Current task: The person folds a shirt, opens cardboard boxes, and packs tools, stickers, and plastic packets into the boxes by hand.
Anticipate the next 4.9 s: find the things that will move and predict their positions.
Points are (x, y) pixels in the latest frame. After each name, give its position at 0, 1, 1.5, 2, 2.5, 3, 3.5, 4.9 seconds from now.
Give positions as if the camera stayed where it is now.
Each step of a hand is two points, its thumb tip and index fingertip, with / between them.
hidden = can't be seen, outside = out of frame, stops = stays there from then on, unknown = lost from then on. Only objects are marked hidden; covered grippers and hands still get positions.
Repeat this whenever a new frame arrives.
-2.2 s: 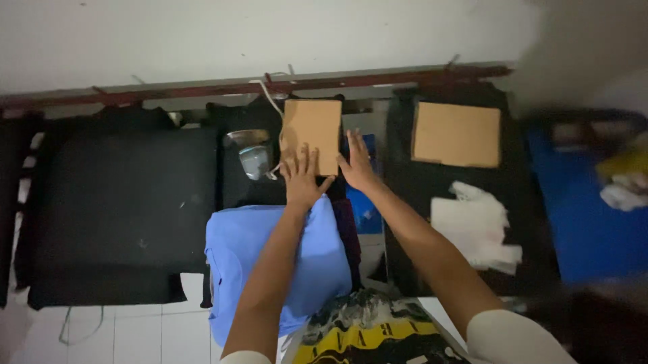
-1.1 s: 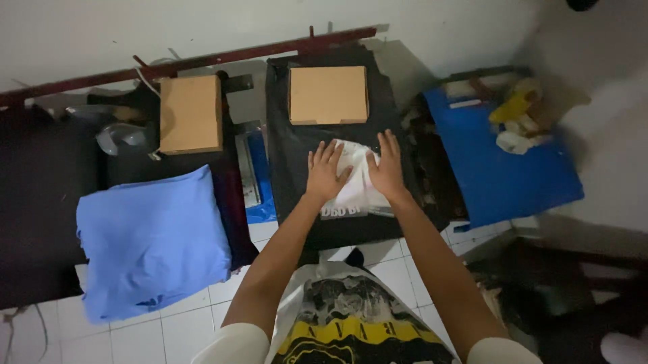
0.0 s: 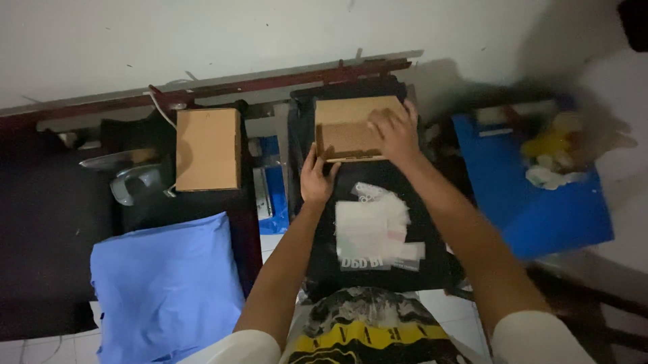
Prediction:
cardboard mailer box with hinged lid: (356, 127) (359, 97) (354, 104) stops
clear strip sticker with white text: hidden hidden hidden hidden hidden (407, 249) (415, 219) (355, 153)
left hand: (338, 165)/(324, 146) (341, 162)/(327, 144) (352, 200)/(342, 177) (363, 245)/(359, 227) (364, 245)/(361, 232) (407, 257)/(408, 243) (389, 227)/(382, 225) (325, 150)/(320, 145)
right hand: (371, 124)/(373, 119) (365, 95)/(375, 60) (367, 202)/(376, 179) (379, 242)/(384, 228) (402, 259)/(406, 245) (418, 247)/(420, 243) (440, 218)/(445, 214) (393, 155)/(394, 150)

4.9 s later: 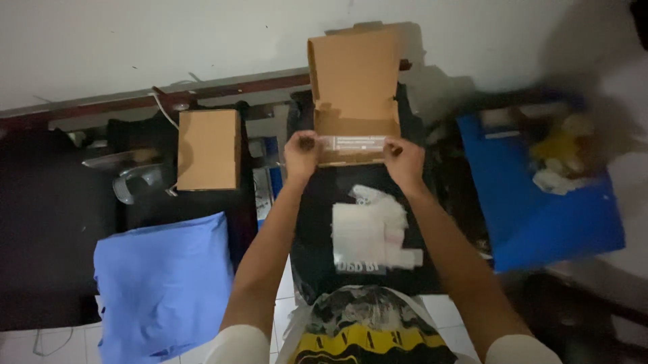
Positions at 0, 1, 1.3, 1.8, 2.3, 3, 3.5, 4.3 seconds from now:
clear strip sticker with white text: (351, 145) (353, 109) (352, 113) (359, 117) stops
single clear DPD RI sticker: hidden hidden hidden hidden (357, 252) (355, 225) (349, 200) (336, 135)
left hand: (322, 142)/(316, 137) (329, 131)/(326, 120) (325, 133)/(322, 124) (355, 207)/(349, 187) (347, 269)/(352, 249) (344, 227)/(345, 226) (332, 211)/(332, 214) (317, 145)/(315, 135)
right hand: (388, 146)/(389, 141) (376, 120)/(382, 108) (374, 123)/(380, 110) (367, 208)/(369, 198) (379, 275)/(371, 250) (376, 231)/(380, 230) (371, 206)/(371, 201) (357, 136)/(359, 132)

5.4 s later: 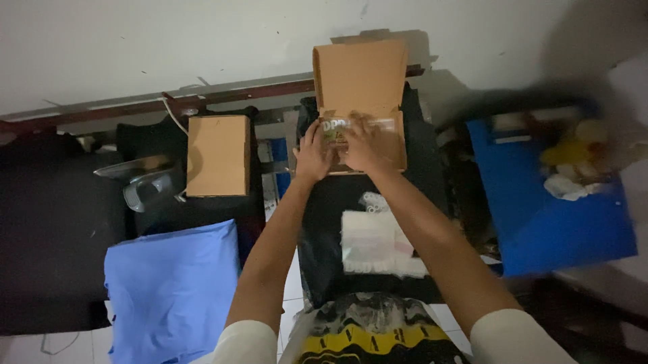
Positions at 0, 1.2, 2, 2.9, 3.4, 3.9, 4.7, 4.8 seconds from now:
red and white flag sticker: hidden hidden hidden (393, 211) (392, 185) (389, 141) (384, 147) (384, 147)
left hand: (333, 150)/(321, 124) (361, 209)/(359, 184) (383, 252)/(383, 238) (378, 218)/(380, 216) (387, 193)/(384, 182) (381, 144)/(378, 138) (386, 206)/(385, 197) (384, 225)/(384, 216)
right hand: (339, 152)/(340, 123) (385, 206)/(390, 197) (421, 243)/(422, 240) (412, 229)/(415, 214) (403, 191)/(406, 176) (405, 138)/(404, 125) (413, 206)/(417, 198) (417, 233)/(418, 216)

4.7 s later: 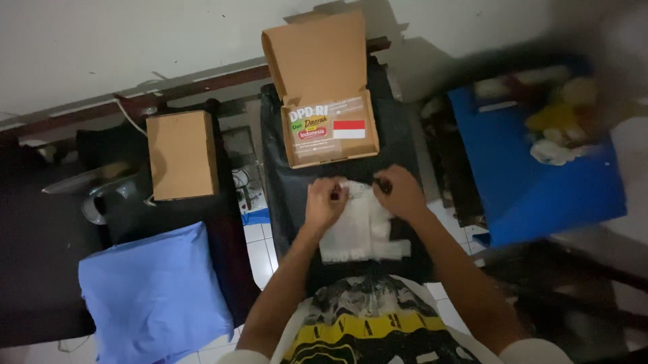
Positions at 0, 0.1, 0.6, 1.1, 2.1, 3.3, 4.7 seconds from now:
single clear goto sticker: hidden hidden hidden (358, 200) (351, 172) (351, 149) (342, 165)
left hand: (346, 189)/(344, 180) (346, 208)/(345, 199) (347, 223)/(345, 212) (351, 207)/(346, 199) (340, 176)/(334, 164) (333, 139)/(328, 129) (315, 248)/(319, 244)
right hand: (374, 186)/(378, 179) (380, 213)/(380, 196) (382, 218)/(384, 213) (369, 194)/(372, 189) (362, 169)/(367, 165) (353, 152)/(360, 133) (350, 264)/(348, 254)

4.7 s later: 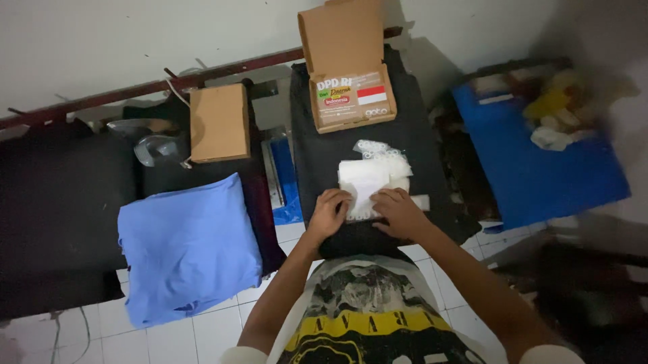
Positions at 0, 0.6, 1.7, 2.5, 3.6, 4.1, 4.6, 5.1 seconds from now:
stack of DPD RI stickers: (362, 188) (363, 192) (353, 158) (353, 161) (339, 119) (339, 123) (337, 118) (335, 124)
left hand: (346, 203)/(349, 199) (342, 206)/(346, 201) (340, 160)/(339, 149) (338, 162)/(331, 139) (331, 111)/(312, 93) (341, 112)/(333, 86) (342, 142)/(337, 121) (353, 174)/(341, 157)
right hand: (379, 220)/(377, 211) (377, 218)/(375, 215) (363, 156)/(360, 151) (361, 154)/(362, 146) (350, 117)/(350, 109) (348, 117)/(345, 90) (350, 126)/(347, 111) (395, 166)/(400, 157)

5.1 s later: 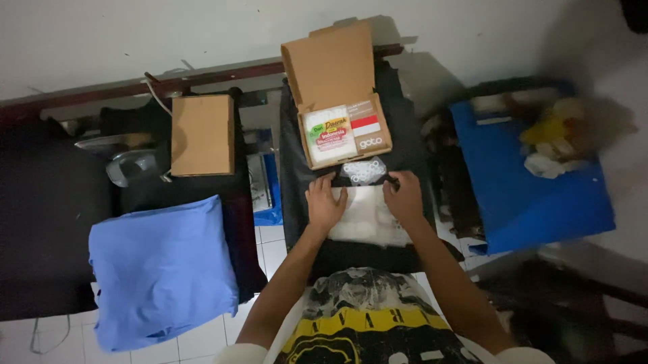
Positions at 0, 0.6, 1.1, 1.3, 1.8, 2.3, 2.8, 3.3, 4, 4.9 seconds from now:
small stack of goto stickers: (362, 171) (363, 175) (366, 176) (366, 177) (367, 176) (373, 172) (364, 158) (362, 154) (371, 133) (375, 137)
left hand: (345, 190)/(333, 173) (356, 188)/(348, 167) (355, 185)/(352, 176) (357, 182)/(355, 177) (358, 181)/(357, 169) (378, 187)/(375, 156) (360, 169)/(361, 163) (357, 160)/(364, 154) (359, 135)/(359, 119) (357, 193)/(357, 184)
right hand: (386, 184)/(392, 176) (369, 179)/(375, 165) (366, 181)/(377, 165) (368, 182)/(374, 162) (370, 180)/(376, 172) (372, 175)/(373, 169) (387, 151)/(365, 164) (370, 159)/(373, 154) (376, 129)/(371, 120) (386, 184)/(390, 175)

